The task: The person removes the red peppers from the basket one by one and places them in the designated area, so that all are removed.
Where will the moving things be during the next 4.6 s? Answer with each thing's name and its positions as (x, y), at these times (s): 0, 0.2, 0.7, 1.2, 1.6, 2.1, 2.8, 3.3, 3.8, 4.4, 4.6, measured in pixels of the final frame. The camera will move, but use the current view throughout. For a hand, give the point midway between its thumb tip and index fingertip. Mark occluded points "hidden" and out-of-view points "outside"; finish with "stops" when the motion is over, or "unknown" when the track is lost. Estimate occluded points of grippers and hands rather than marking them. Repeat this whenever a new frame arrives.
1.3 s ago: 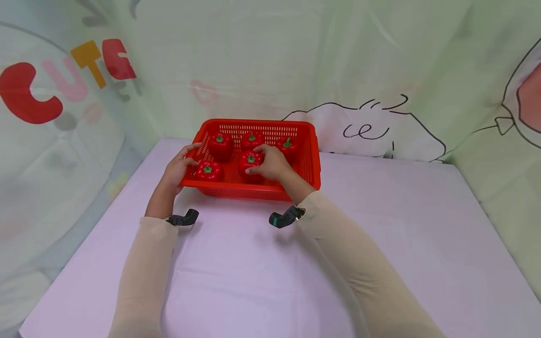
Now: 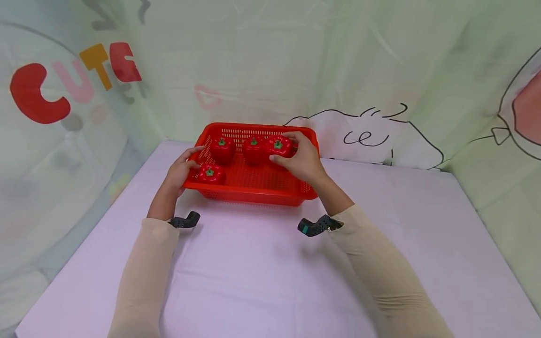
red bell pepper: hidden (284, 146) (292, 145) (301, 138) (314, 134) (329, 133) (336, 146) (333, 153) (334, 156) stops

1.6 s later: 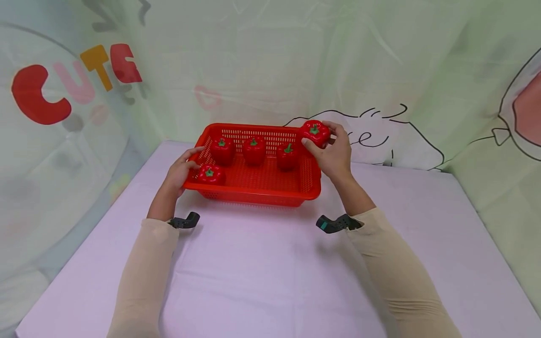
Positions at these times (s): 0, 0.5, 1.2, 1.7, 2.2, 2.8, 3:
red bell pepper: (314, 134) (329, 134) (336, 147) (333, 154) (334, 157) stops
right hand: (327, 132) (342, 130) (350, 142) (347, 149) (348, 153) (349, 151) (356, 146)

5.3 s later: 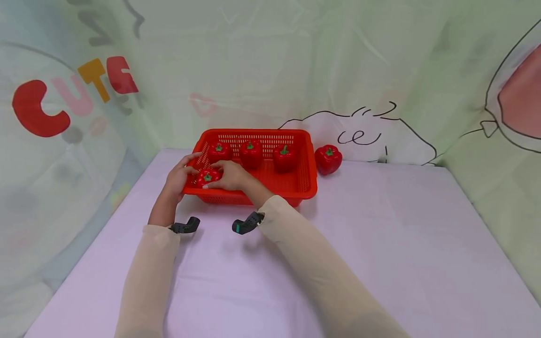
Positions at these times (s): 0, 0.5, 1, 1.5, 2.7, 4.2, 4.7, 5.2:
red bell pepper: (208, 179) (208, 179) (209, 179) (211, 176) (220, 160) (250, 164) (272, 150) (295, 137)
right hand: (222, 176) (223, 177) (224, 178) (224, 174) (230, 154) (263, 158) (282, 143) (308, 130)

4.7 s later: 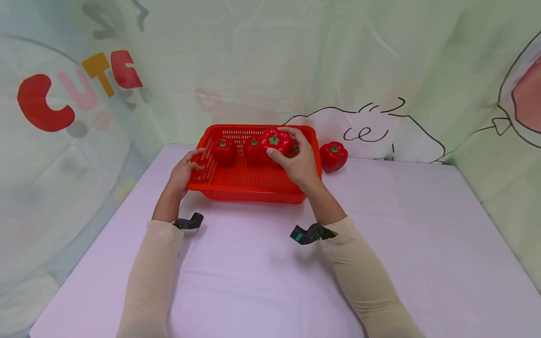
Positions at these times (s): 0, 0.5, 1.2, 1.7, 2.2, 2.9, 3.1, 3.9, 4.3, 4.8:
red bell pepper: (276, 146) (300, 133) (348, 123) (368, 128) (367, 144) (365, 155) stops
right hand: (287, 140) (313, 127) (365, 116) (386, 121) (385, 138) (382, 149) (381, 149) (386, 140) (376, 132) (320, 141)

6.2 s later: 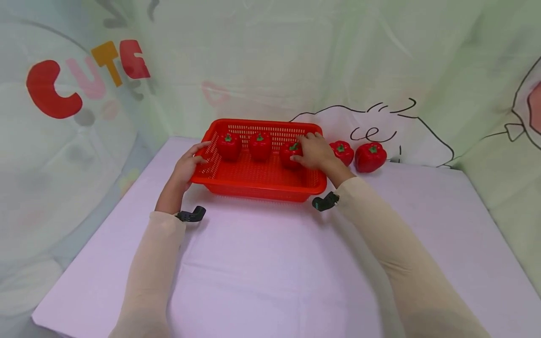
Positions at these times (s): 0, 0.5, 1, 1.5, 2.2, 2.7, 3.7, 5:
red bell pepper: (291, 154) (291, 155) (291, 156) (290, 157) (290, 154) (296, 144) (314, 132) (338, 141)
right hand: (308, 150) (308, 155) (307, 153) (305, 157) (305, 151) (309, 142) (327, 128) (349, 137)

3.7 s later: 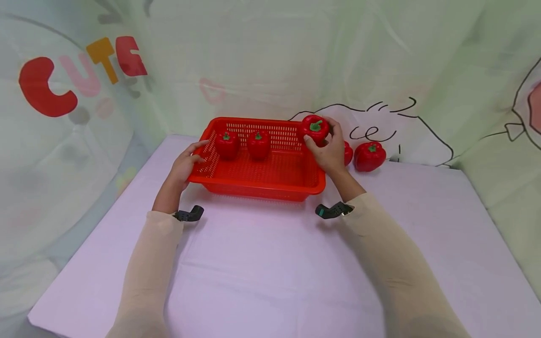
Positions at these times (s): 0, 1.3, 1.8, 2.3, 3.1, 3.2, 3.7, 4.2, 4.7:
red bell pepper: (314, 131) (337, 140) (356, 135) (389, 133) (403, 139) (405, 141) (410, 150) (407, 157) (404, 162)
right hand: (326, 127) (349, 136) (370, 130) (404, 127) (420, 134) (422, 136) (429, 144) (424, 153) (420, 157)

